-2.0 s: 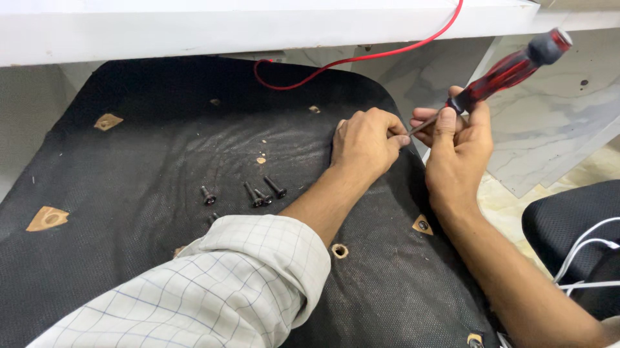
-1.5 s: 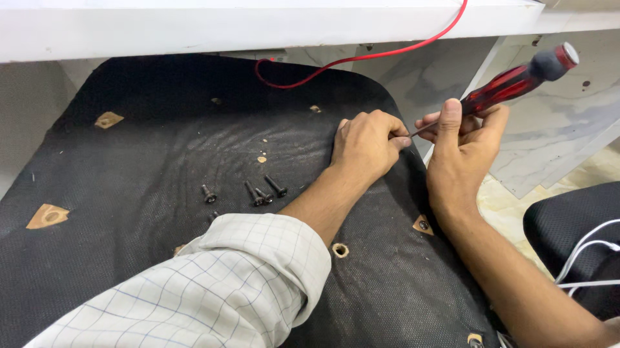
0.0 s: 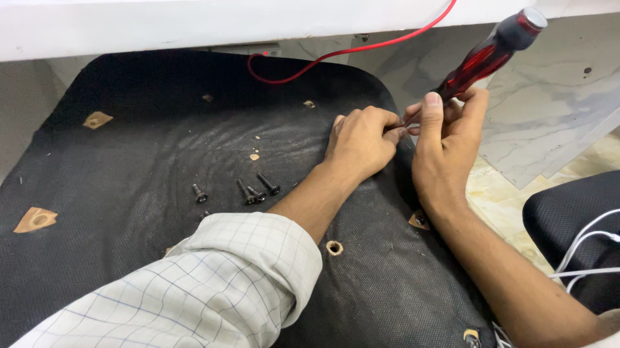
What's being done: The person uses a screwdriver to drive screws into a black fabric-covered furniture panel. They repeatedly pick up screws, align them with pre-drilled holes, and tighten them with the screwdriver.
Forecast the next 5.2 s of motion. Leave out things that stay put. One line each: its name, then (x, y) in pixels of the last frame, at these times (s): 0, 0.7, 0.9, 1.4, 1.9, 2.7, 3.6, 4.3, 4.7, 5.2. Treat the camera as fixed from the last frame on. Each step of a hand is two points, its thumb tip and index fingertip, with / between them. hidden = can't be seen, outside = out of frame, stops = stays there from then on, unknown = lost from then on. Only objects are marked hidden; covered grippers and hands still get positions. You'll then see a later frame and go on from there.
red and black screwdriver: (471, 72) (460, 70) (465, 72) (450, 60) (442, 60) (451, 64) (452, 63) (471, 76) (471, 71) (463, 56)
left hand: (403, 132)/(399, 130) (402, 129)/(402, 125) (402, 127)/(401, 130) (400, 124)/(397, 133) (397, 124)/(397, 124) (397, 129)/(394, 135) (396, 131)/(399, 130) (400, 135)/(400, 135) (403, 122)/(410, 117) (398, 126)/(409, 128)
right hand: (434, 95)/(441, 89) (432, 95)/(431, 86) (429, 93)/(439, 89) (415, 106)/(410, 102) (407, 112)/(406, 110) (405, 111)/(412, 122) (411, 101)/(421, 94) (434, 65)/(434, 68) (431, 55)/(435, 78) (413, 66)/(435, 81)

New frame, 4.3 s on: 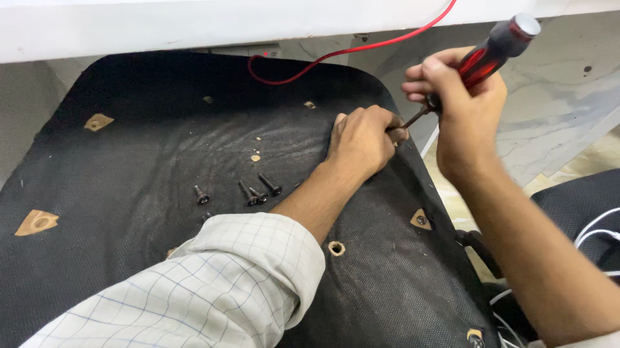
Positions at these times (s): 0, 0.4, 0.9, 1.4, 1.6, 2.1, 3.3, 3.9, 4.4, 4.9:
red and black screwdriver: (471, 73) (471, 69) (463, 54) (452, 48) (462, 57) (447, 48) (466, 69) (445, 61) (437, 57) (467, 48)
left hand: (401, 134)/(401, 134) (404, 121)/(411, 115) (399, 124)/(410, 127) (393, 127)/(406, 127) (395, 126)/(407, 129) (396, 125)/(399, 132) (397, 134)/(402, 126) (396, 134)/(389, 137) (394, 137)/(394, 130) (408, 122)/(407, 119)
right hand: (434, 63)/(434, 66) (431, 54)/(435, 76) (414, 65)/(435, 79) (408, 51)/(419, 70) (415, 64)/(420, 76) (405, 61)/(413, 77) (426, 68)/(423, 84) (402, 80)/(415, 91) (395, 62)/(404, 73) (423, 54)/(441, 72)

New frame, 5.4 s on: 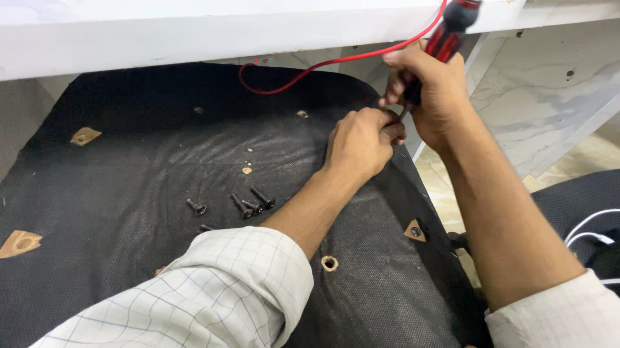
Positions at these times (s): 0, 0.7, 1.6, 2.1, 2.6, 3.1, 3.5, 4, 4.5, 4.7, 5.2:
red and black screwdriver: (437, 52) (436, 54) (446, 54) (438, 53) (455, 64) (430, 53) (431, 61) (420, 59) (459, 101) (442, 88) (422, 101)
short black screw: hidden hidden hidden hidden hidden hidden hidden hidden hidden (268, 146) (298, 164)
left hand: (396, 130)/(401, 134) (394, 132)/(399, 140) (398, 133)/(397, 125) (392, 132)/(394, 133) (398, 135)/(398, 123) (392, 126)/(391, 133) (389, 138)/(387, 129) (397, 129)/(393, 131) (318, 154)/(331, 142) (280, 183)/(293, 154) (302, 181)/(302, 165)
right hand: (395, 58)/(409, 73) (398, 57)/(411, 73) (409, 51)/(413, 68) (401, 62)/(421, 79) (435, 46)/(427, 71) (394, 52)/(403, 60) (404, 55)/(404, 78) (405, 103)/(396, 110) (450, 126)/(443, 139) (437, 112)/(432, 123) (420, 129)/(422, 153)

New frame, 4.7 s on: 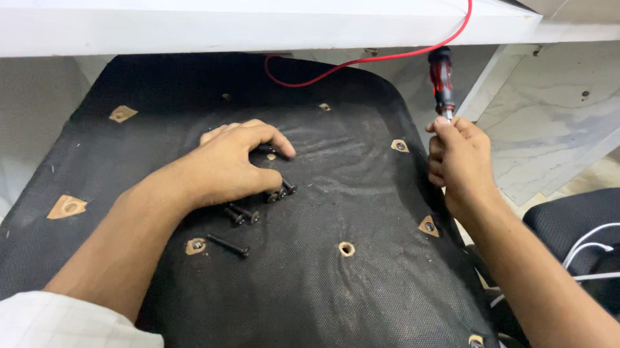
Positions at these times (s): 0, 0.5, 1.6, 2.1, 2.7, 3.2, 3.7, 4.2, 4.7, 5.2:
red and black screwdriver: (444, 97) (423, 109) (493, 128) (509, 128) (464, 139) (466, 162) (546, 157) (446, 84) (415, 70) (381, 53)
black fabric-covered seat panel: (253, 201) (253, 201) (253, 201) (253, 201) (261, 212) (261, 231) (260, 225) stops
short black screw: (267, 149) (295, 167) (321, 195) stops
short black screw: (287, 185) hidden (295, 121) (233, 112) (94, 145) (103, 124) (334, 104) (331, 116) (332, 119) hidden
left hand: (278, 186)/(292, 158) (300, 185)/(301, 169) (298, 130)/(292, 126) (240, 123)/(233, 117) (104, 157)/(113, 167) (112, 147)/(101, 140) (335, 114)/(330, 108) (331, 124)/(328, 119) (340, 125)/(330, 123) (331, 122)/(332, 117)
right hand: (438, 120)/(433, 131) (420, 137)/(422, 161) (446, 131)/(425, 157) (454, 129)/(433, 145) (452, 158)/(451, 171) (458, 175)/(453, 189) (478, 153)/(462, 169) (386, 82)/(372, 99) (365, 82)/(358, 103) (341, 91)/(346, 99)

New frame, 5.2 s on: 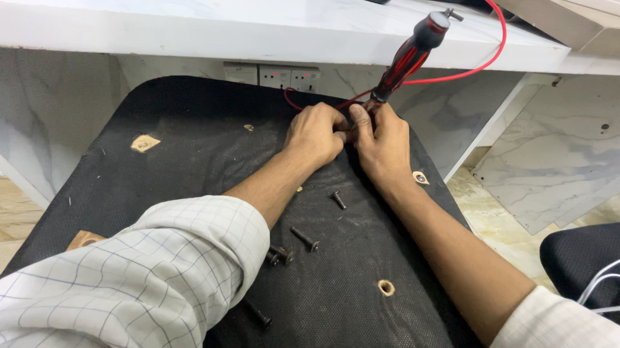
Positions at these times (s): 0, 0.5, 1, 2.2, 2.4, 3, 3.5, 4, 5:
red and black screwdriver: (397, 73) (389, 69) (396, 71) (394, 75) (389, 68) (385, 73) stops
left hand: (346, 136)/(347, 131) (345, 132)/(346, 123) (351, 134)/(347, 128) (352, 132)/(348, 126) (352, 130)/(346, 125) (351, 134)/(344, 127) (352, 132)/(346, 127) (354, 129)/(345, 129) (358, 127)/(348, 133)

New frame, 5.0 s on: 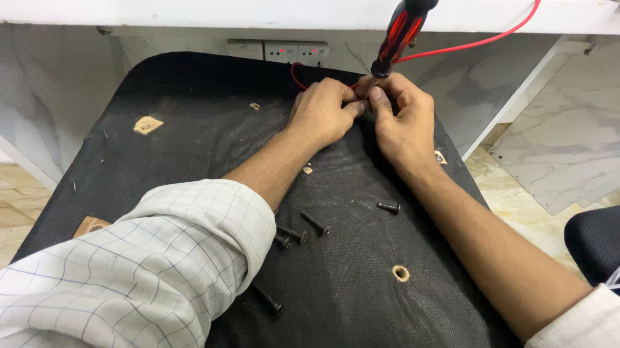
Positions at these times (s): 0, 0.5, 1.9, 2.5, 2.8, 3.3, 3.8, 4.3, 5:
red and black screwdriver: (393, 44) (407, 46) (408, 53) (409, 51) (403, 53) (398, 46) (401, 49) (406, 49) (410, 52)

